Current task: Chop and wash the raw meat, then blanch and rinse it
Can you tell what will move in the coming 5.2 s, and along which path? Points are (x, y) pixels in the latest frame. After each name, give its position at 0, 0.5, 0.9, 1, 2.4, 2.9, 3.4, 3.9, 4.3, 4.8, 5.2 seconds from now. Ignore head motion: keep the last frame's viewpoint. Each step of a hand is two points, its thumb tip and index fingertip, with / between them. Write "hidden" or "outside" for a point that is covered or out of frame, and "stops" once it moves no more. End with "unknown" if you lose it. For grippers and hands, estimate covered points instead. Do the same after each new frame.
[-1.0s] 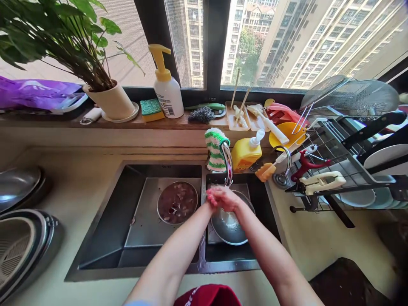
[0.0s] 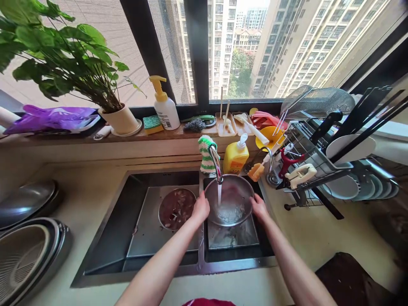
round steel bowl: (229, 201) (239, 207) (240, 222) (229, 218) (224, 213) stops
handful of chopped raw meat: hidden hidden hidden hidden (183, 205) (179, 207) (184, 205) (173, 197) (166, 197) (166, 196) (228, 208)
right hand: (247, 198)/(244, 195) (246, 219)/(231, 208) (262, 214)/(260, 206) (252, 215)/(251, 210) (186, 191)/(184, 197) (180, 205)/(180, 204) (186, 192)/(182, 194) (172, 193)/(173, 193) (165, 194)/(166, 193) (164, 192)/(166, 191) (226, 201)/(225, 198)

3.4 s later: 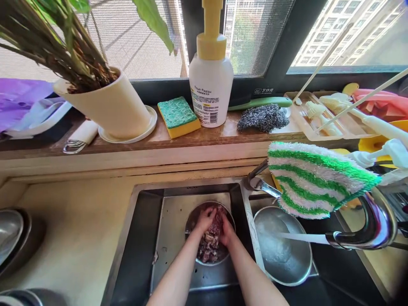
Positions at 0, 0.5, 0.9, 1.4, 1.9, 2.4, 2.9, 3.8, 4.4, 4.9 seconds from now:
handful of chopped raw meat: (215, 224) (208, 226) (205, 233) (206, 235) (297, 245) (276, 247) stops
left hand: (215, 210)/(216, 209) (208, 227)/(210, 223) (204, 242)/(205, 233) (206, 243)/(205, 233) (301, 244)/(303, 239) (266, 243)/(270, 237) (211, 249)/(207, 224) (224, 239)/(226, 234) (214, 215)/(209, 207) (212, 215)/(214, 217)
right hand: (219, 209)/(212, 211) (213, 228)/(210, 223) (210, 242)/(206, 234) (212, 244)/(207, 231) (311, 250)/(294, 233) (278, 238)/(275, 236) (214, 224)/(218, 220) (258, 221)/(258, 206) (220, 217)/(219, 211) (217, 214)/(214, 214)

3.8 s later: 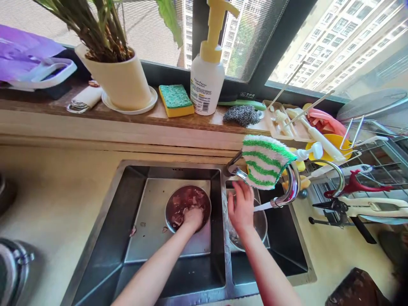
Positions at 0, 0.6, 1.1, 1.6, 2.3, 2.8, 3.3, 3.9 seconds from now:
handful of chopped raw meat: hidden (194, 205) (194, 205) (190, 205) (224, 218) (266, 222) hidden hidden
left hand: (201, 214)/(203, 212) (195, 196)/(192, 190) (194, 195)/(195, 198) (187, 207)/(188, 206) (225, 222)/(222, 218) (270, 226)/(270, 219) (185, 226)/(188, 211) (193, 196)/(192, 193)
right hand: (230, 195)/(232, 185) (201, 196)/(200, 192) (198, 194)/(195, 195) (192, 203)/(188, 201) (233, 221)/(224, 211) (271, 217)/(265, 213) unknown

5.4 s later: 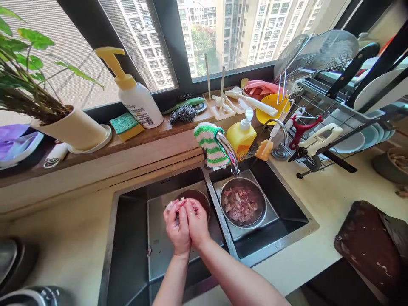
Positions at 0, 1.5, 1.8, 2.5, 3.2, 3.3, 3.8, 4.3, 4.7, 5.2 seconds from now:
round steel bowl: (193, 209) (193, 209) (193, 209) (193, 209) (193, 209) (193, 209) (193, 209) (190, 226) (193, 233) (179, 244)
handful of chopped raw meat: hidden (193, 219) (189, 224) (178, 225) (242, 197) (247, 198) hidden hidden hidden hidden
left hand: (184, 208)/(185, 203) (190, 209)/(192, 209) (188, 209)/(190, 212) (179, 218)/(180, 216) (247, 201)/(249, 193) (252, 208)/(252, 194) (184, 228)/(186, 214) (177, 235)/(177, 227) (184, 242)/(184, 239) (168, 262)/(168, 250)
right hand: (188, 203)/(184, 203) (193, 206)/(190, 211) unknown

